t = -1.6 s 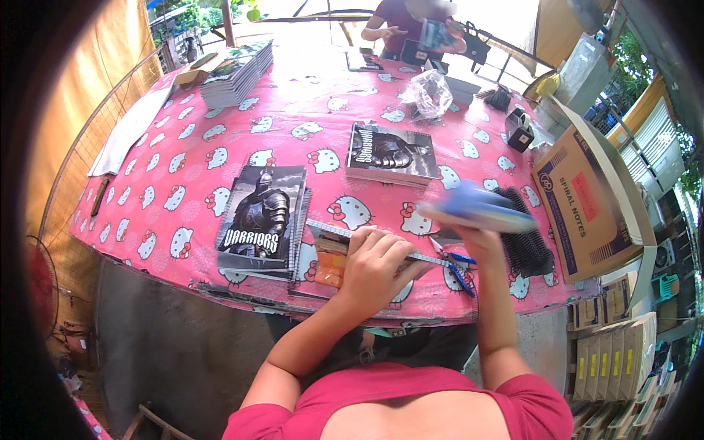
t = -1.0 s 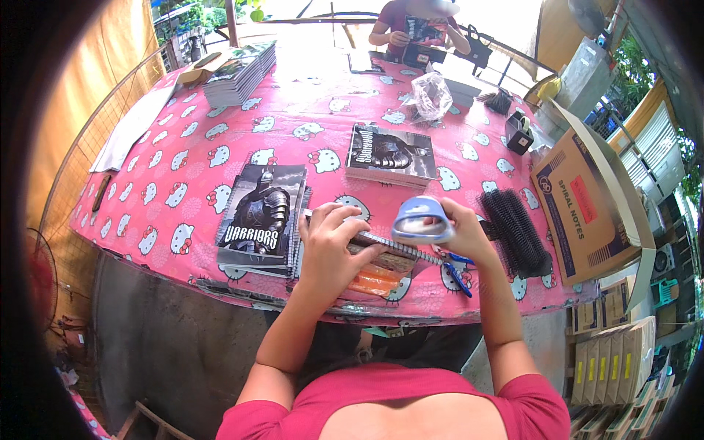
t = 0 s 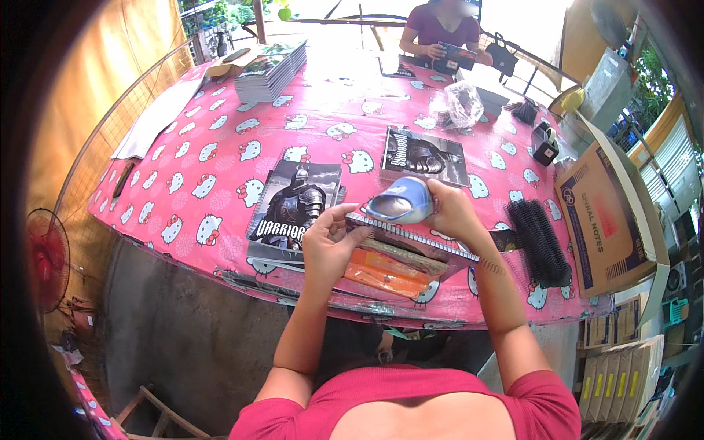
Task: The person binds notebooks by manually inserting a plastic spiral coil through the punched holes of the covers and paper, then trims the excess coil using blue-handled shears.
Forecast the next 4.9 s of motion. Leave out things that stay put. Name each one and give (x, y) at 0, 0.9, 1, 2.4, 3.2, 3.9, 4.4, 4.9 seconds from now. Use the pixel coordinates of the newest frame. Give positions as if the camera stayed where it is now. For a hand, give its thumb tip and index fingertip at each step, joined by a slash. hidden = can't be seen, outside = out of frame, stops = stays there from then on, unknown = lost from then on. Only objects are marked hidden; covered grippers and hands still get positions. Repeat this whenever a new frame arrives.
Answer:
blue and green slipper: (400, 202) (442, 211) stops
blue-handled shears: (478, 270) (474, 263) (479, 269) (491, 279) stops
Warriors notebook: (409, 242) (382, 237) (384, 234) (266, 224) (295, 206) stops
Warriors notebook: (425, 156) (425, 156) (425, 156) (425, 156) (462, 208) (442, 263) (423, 266) (401, 252)
black plastic spiral coil: (424, 239) (423, 246) (422, 248) (281, 225) hidden hidden hidden hidden
left hand: (366, 232)/(353, 205) (408, 281)/(408, 269) (414, 279)/(410, 268) (261, 131)/(254, 132) (376, 225)/(349, 172) (399, 249)/(389, 235) (393, 263)/(379, 230) (376, 246)/(337, 211)
right hand: (421, 224)/(417, 197) (473, 286)/(478, 268) (475, 287)/(478, 272) (484, 162)/(495, 147) (486, 235)/(502, 230) (456, 262)/(470, 260) (448, 273)/(457, 265) (582, 258)/(612, 240)

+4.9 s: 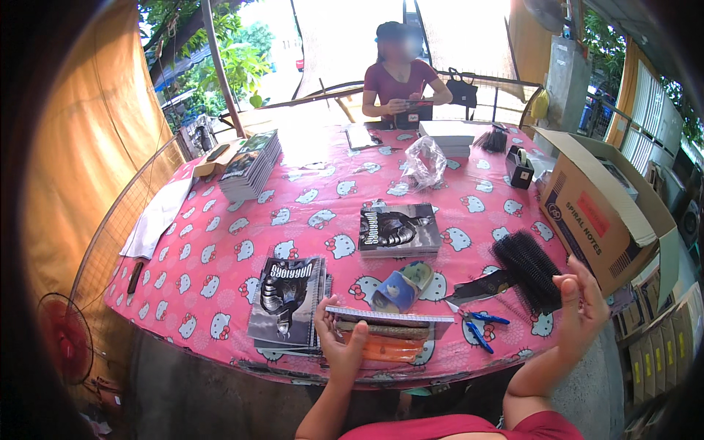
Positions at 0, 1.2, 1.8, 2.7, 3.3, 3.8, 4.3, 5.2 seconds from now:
blue and green slipper: (401, 287) (401, 287) (401, 287) (401, 287) (401, 287) (401, 287) (400, 285) (441, 285)
black plastic spiral coil: hidden hidden (483, 321) (466, 326) (455, 325) (452, 326) (424, 319) (424, 319)
left hand: (362, 322)/(324, 297) (370, 317)/(360, 296) (434, 323)/(428, 317) (433, 329)/(424, 318) (430, 327)/(421, 309) (430, 327)/(422, 310) (416, 329)/(408, 315) (392, 329)/(378, 311)
right hand: (561, 283)/(593, 250) (470, 294)/(476, 277) (464, 318)/(463, 306) (447, 327)/(450, 314) (439, 326)/(445, 316) (438, 324)/(440, 317) (423, 297)/(417, 272) (437, 298)/(439, 283)

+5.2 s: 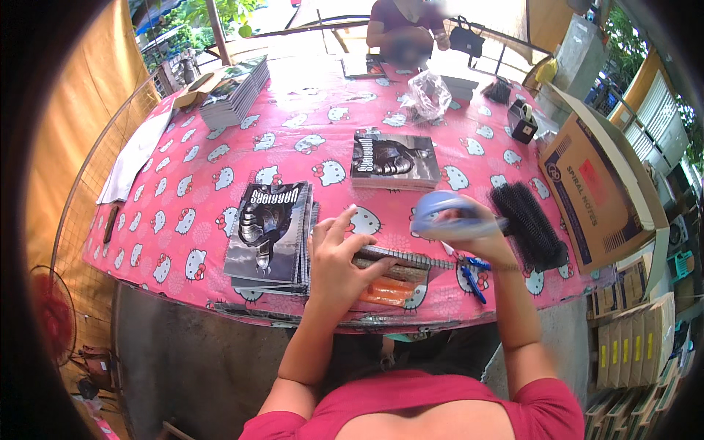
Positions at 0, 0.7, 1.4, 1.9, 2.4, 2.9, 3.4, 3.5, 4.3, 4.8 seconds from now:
blue and green slipper: (453, 218) (398, 204) (388, 195) (411, 209) stops
blue-handled shears: (470, 272) (470, 272) (471, 271) (473, 271) (440, 297) (414, 312) (465, 262) (481, 267) stops
Warriors notebook: (387, 260) (384, 251) (385, 250) (330, 215) (368, 239) (364, 239) (265, 231) stops
Warriors notebook: (394, 157) (394, 157) (394, 157) (394, 157) (394, 157) (394, 157) (394, 157) (394, 157) (430, 148) (406, 243)
black plastic spiral coil: (431, 262) (431, 262) (398, 244) (342, 193) (411, 249) (408, 243) (227, 227) (234, 225) hidden hidden
left hand: (386, 265)/(371, 244) (358, 247)/(339, 220) (334, 237)/(327, 218) (308, 249)/(269, 257) (395, 287)/(391, 278) (381, 286)/(381, 285) (220, 256)/(219, 267) (228, 255)/(221, 265) (264, 244)/(231, 231) (350, 249)/(345, 229)
right hand: (435, 234)/(439, 218) (400, 229)/(397, 201) (410, 223)/(413, 195) (466, 286)/(481, 258) (435, 315)/(440, 278) (429, 301)/(409, 309) (465, 279)/(476, 262) (466, 259)/(474, 243) (456, 176)/(470, 171) (437, 276)/(442, 253)

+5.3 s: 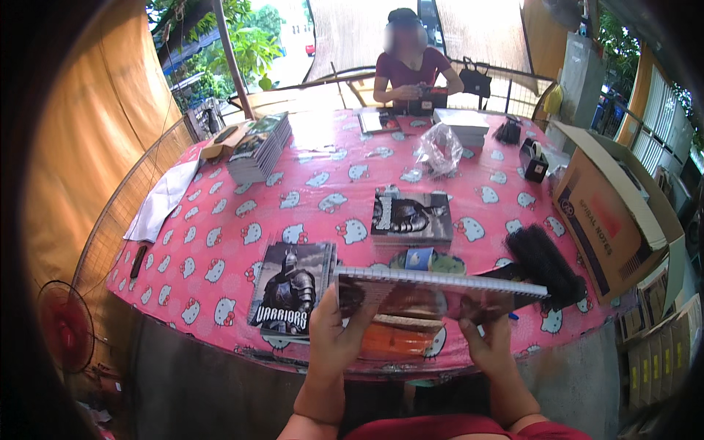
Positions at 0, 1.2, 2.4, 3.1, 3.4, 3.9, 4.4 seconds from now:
Warriors notebook: (435, 297) (439, 417) (413, 305) (411, 312) (400, 311) stops
black plastic spiral coil: hidden hidden hidden hidden (534, 245) (514, 320) (506, 324)
left hand: (372, 303)/(363, 285) outside (375, 305)/(352, 271) (424, 318)/(401, 276) (453, 328)/(449, 288) (456, 322)/(450, 315) (455, 320)/(450, 313)
right hand: (459, 323)/(469, 306) outside/(510, 434) (442, 328)/(450, 311) (521, 254)/(530, 246) (522, 247)/(526, 248) (470, 312)/(470, 299) (467, 318)/(468, 311)

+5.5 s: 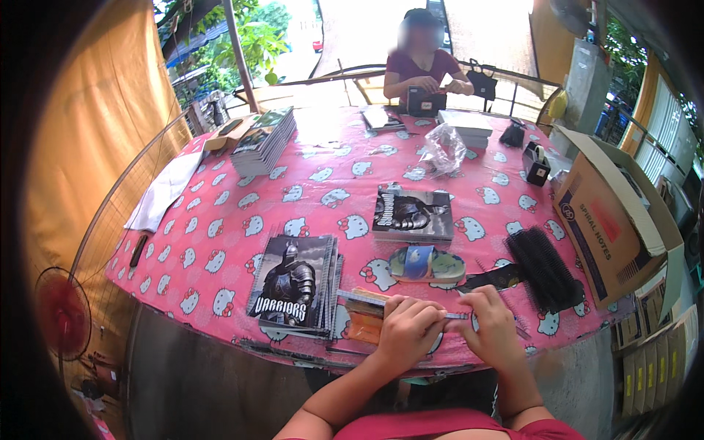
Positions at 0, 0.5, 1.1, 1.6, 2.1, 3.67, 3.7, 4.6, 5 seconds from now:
blue and green slipper: (427, 265) (424, 263) (469, 293) (430, 276) (411, 266) stops
blue-handled shears: (473, 317) (473, 317) (473, 317) (473, 317) (473, 317) (441, 352) (440, 353) (476, 332) (476, 332)
wood and orange notebook holder: (364, 320) (364, 320) (364, 320) (364, 320) (364, 320) (364, 320) (364, 320) (364, 320) (414, 302)
Warriors notebook: (396, 308) (400, 309) (399, 307) (401, 308) (409, 302) (379, 294) (379, 297) (254, 266) (294, 280)
black plastic spiral coil: (489, 322) (465, 323) (465, 323) (465, 323) (465, 323) (425, 299) (426, 301) (278, 260) (329, 283)
left hand: (444, 319)/(441, 313) (442, 322)/(435, 303) (441, 323)/(429, 305) (403, 312)/(390, 292) (376, 295)/(353, 268) (411, 338)/(409, 330) (410, 339)/(409, 331) (173, 274)/(167, 254) (287, 243)/(271, 212)
right hand: (458, 310)/(464, 306) (439, 287)/(444, 275) (469, 296)/(470, 283) (447, 275)/(450, 255) (435, 272)/(429, 254) (438, 366)/(445, 336) (437, 367)/(445, 336) (445, 338)/(460, 302) (443, 306)/(445, 281)

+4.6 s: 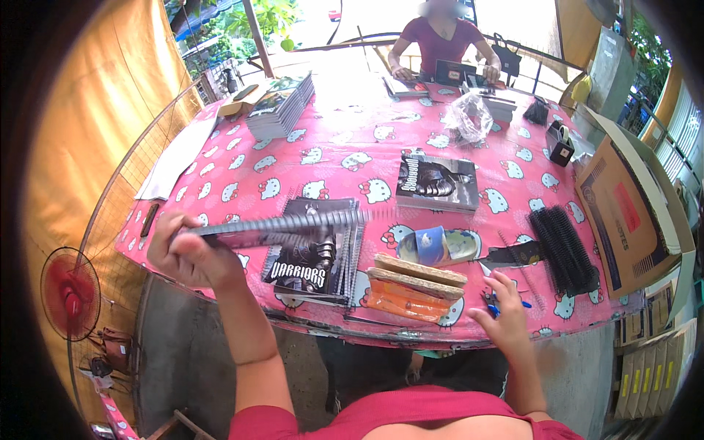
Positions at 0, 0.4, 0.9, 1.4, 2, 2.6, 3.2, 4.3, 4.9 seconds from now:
wood and orange notebook holder: (414, 288) (439, 272) (438, 261) (438, 261) (438, 261) (438, 261) (438, 261) (438, 261) hidden
Warriors notebook: (275, 229) (313, 245) (315, 244) (329, 260) hidden hidden hidden hidden hidden
stack of Warriors spiral notebooks: (317, 258) (317, 258) (317, 250) (325, 258) (383, 293) (423, 296) (413, 304) (421, 309) (404, 274)
black plastic spiral coil: (303, 221) (349, 249) hidden hidden hidden hidden hidden hidden hidden
left hand: (184, 238)/(179, 218) (308, 206)/(291, 174) (293, 220)/(308, 233) (300, 236)/(310, 233) (348, 309)/(361, 257) (384, 315)/(404, 277) (372, 314)/(404, 259) (384, 322)/(401, 276) (330, 380)/(332, 238)
right hand: (466, 312)/(484, 276) (466, 278)/(471, 252) (343, 267)/(368, 247) (340, 249)/(363, 248) (381, 356)/(432, 313) (393, 349)/(459, 319) (388, 358)/(419, 326) (400, 352)/(410, 335) (395, 370)/(413, 311)

